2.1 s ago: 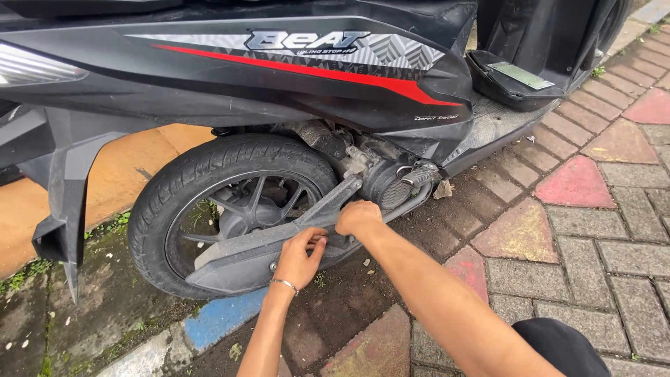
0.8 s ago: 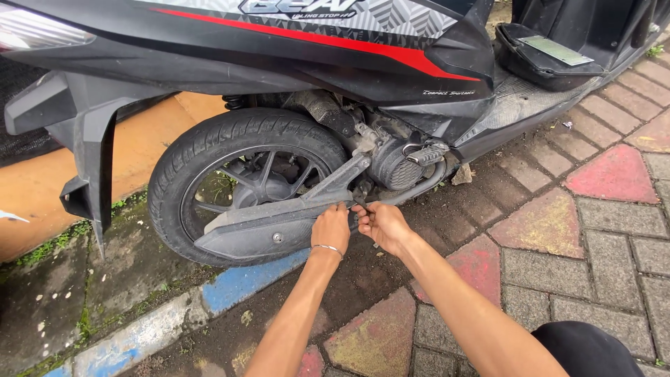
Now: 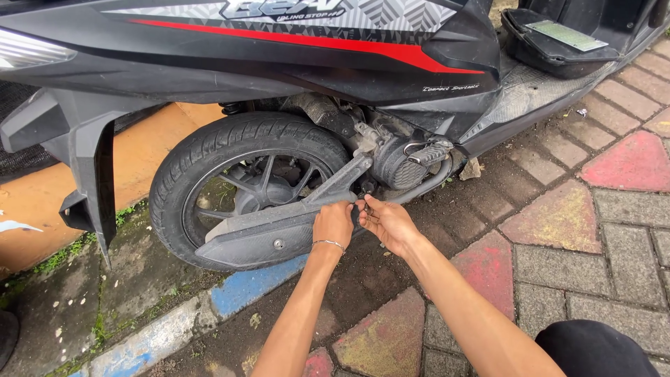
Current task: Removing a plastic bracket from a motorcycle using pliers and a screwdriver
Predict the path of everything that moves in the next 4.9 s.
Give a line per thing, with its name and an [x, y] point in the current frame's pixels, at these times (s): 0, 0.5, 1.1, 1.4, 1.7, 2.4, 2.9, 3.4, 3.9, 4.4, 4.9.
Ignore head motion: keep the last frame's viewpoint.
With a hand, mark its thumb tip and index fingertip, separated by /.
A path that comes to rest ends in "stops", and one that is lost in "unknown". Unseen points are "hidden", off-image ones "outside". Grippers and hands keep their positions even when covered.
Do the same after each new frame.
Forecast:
left hand: [348, 206]/[349, 211] [350, 208]/[351, 214] [360, 192]/[350, 207] [370, 195]/[352, 218] [369, 195]/[352, 216] [347, 194]/[354, 220] [335, 206]/[356, 211] [335, 207]/[359, 226] [353, 235]/[362, 195] [346, 218]/[343, 206] [369, 223]/[340, 218]
right hand: [367, 196]/[357, 207] [360, 199]/[351, 206] [361, 196]/[356, 205] [361, 197]/[359, 204] [370, 194]/[363, 208] [364, 212]/[355, 221] [376, 197]/[366, 209] [368, 199]/[344, 204] [361, 188]/[353, 208] [358, 195]/[356, 213] [369, 207]/[360, 204]

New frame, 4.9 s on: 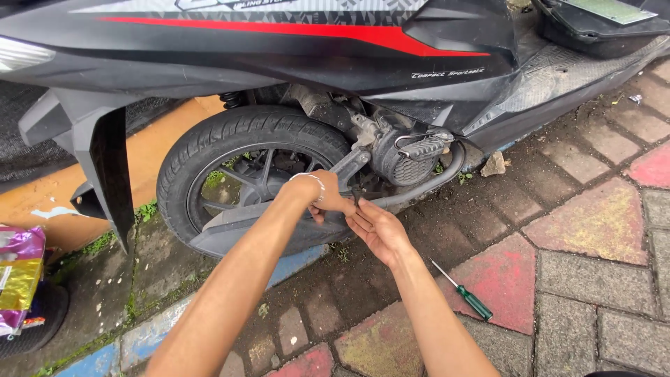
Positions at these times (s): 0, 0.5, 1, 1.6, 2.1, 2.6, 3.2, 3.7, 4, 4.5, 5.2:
metal pliers: [354, 199] [351, 194] [341, 193] [344, 202] [346, 208] [354, 215] [365, 223] [502, 274] [502, 278] [506, 286] [484, 305]
left hand: [355, 218]/[329, 212] [338, 179]/[350, 208] [329, 191]/[346, 206] [332, 209]/[340, 192] [344, 222]/[326, 216] [332, 212]/[331, 229] [310, 181]/[315, 182] [364, 205]/[353, 180] [358, 198]/[356, 190] [348, 189]/[344, 184] [239, 200]/[236, 191]
right hand: [359, 202]/[352, 199] [367, 190]/[340, 194] [357, 190]/[341, 204] [346, 182]/[341, 201] [351, 199]/[342, 204] [346, 196]/[333, 195] [376, 249]/[361, 257] [503, 286]/[490, 282] [501, 291]/[489, 283] [492, 287]/[519, 306] [377, 248]/[379, 260]

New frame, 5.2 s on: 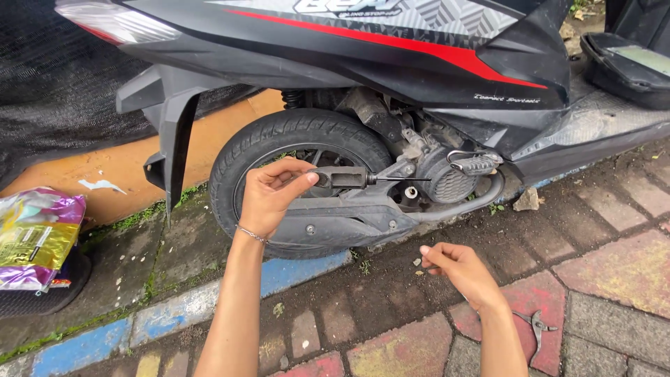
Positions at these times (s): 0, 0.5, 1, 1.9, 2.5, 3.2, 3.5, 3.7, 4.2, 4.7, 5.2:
black plastic oil dipstick: [351, 178] [332, 198] [373, 225] [367, 229] [366, 227] [357, 183] [357, 170] [354, 172] [351, 185] [358, 184] [372, 153]
left hand: [316, 178]/[314, 170] [306, 158]/[305, 159] [353, 162]/[356, 174] [348, 162]/[355, 168] [348, 156]/[351, 171] [342, 132]/[358, 118] [349, 127]/[363, 116] [346, 127]/[360, 118] [355, 141]/[352, 126] [351, 149]/[347, 136] [336, 134]/[338, 121]
right hand: [424, 250]/[423, 262] [406, 216]/[398, 216] [354, 184]/[347, 206] [360, 185]/[340, 199] [358, 182]/[337, 200] [361, 140]/[341, 157] [358, 128]/[337, 140] [354, 131]/[336, 142] [340, 171]/[333, 151] [355, 178]/[336, 155] [374, 149]/[352, 124]

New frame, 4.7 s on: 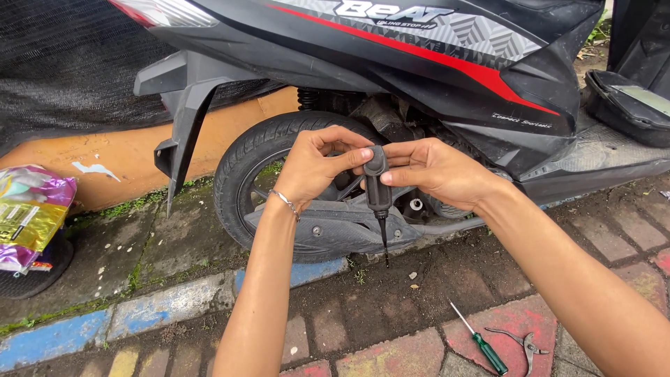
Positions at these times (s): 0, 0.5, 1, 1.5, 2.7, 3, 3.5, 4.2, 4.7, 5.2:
black plastic oil dipstick: [378, 190] [395, 160] [396, 155] [390, 159] [408, 156] [405, 161] [431, 184] [428, 183] [428, 181] [414, 189]
left hand: [374, 155]/[371, 141] [362, 138]/[365, 125] [378, 143]/[382, 139] [388, 163]/[370, 155] [381, 167]/[393, 153] [408, 184]/[391, 172] [397, 188]/[394, 193] [413, 166]/[405, 179] [384, 151]/[393, 168] [382, 154]/[387, 169]
right hand: [377, 183]/[358, 159] [398, 157]/[378, 130] [399, 143]/[388, 112] [395, 148]/[377, 121] [419, 148]/[400, 118] [412, 153]/[392, 130] [433, 168]/[408, 153] [425, 166]/[403, 150] [426, 166]/[407, 146] [420, 176]/[401, 159]

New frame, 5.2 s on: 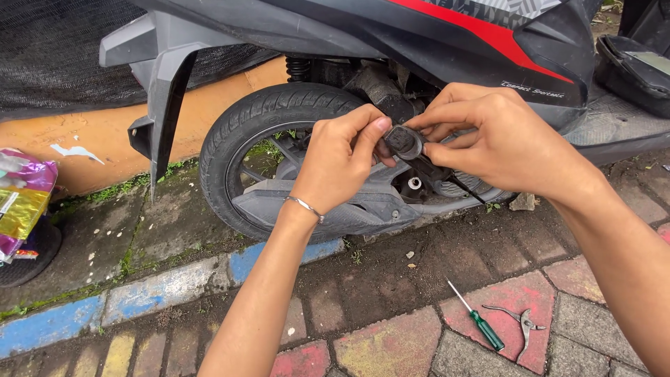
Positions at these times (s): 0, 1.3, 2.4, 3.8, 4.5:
black plastic oil dipstick: [421, 163] [392, 160] [370, 161] [360, 165] [384, 184]
left hand: [385, 124]/[390, 141] [385, 154]/[387, 131] [354, 151]/[357, 123] [356, 144]/[329, 153] [379, 170]/[391, 151]
right hand: [427, 148]/[407, 129] [405, 170]/[393, 129] [418, 137]/[416, 146] [399, 180]/[382, 178] [389, 150]/[398, 160]

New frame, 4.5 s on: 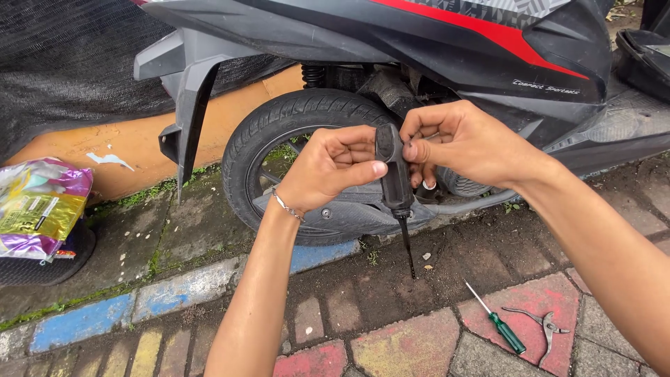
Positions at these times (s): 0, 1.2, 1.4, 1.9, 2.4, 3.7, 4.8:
black plastic oil dipstick: [395, 183] [395, 139] [394, 139] [397, 139] [442, 155] [476, 136] [467, 141]
left hand: [389, 170]/[400, 152] [391, 140]/[393, 124] [391, 149]/[393, 121] [380, 141]/[383, 125] [440, 163]/[436, 167] [456, 169]/[454, 164] [443, 137]/[434, 155]
right hand: [399, 151]/[408, 161] [402, 140]/[409, 129] [400, 139]/[408, 130] [406, 139]/[403, 132] [443, 146]/[450, 153] [477, 121]/[475, 141] [458, 132]/[443, 143]

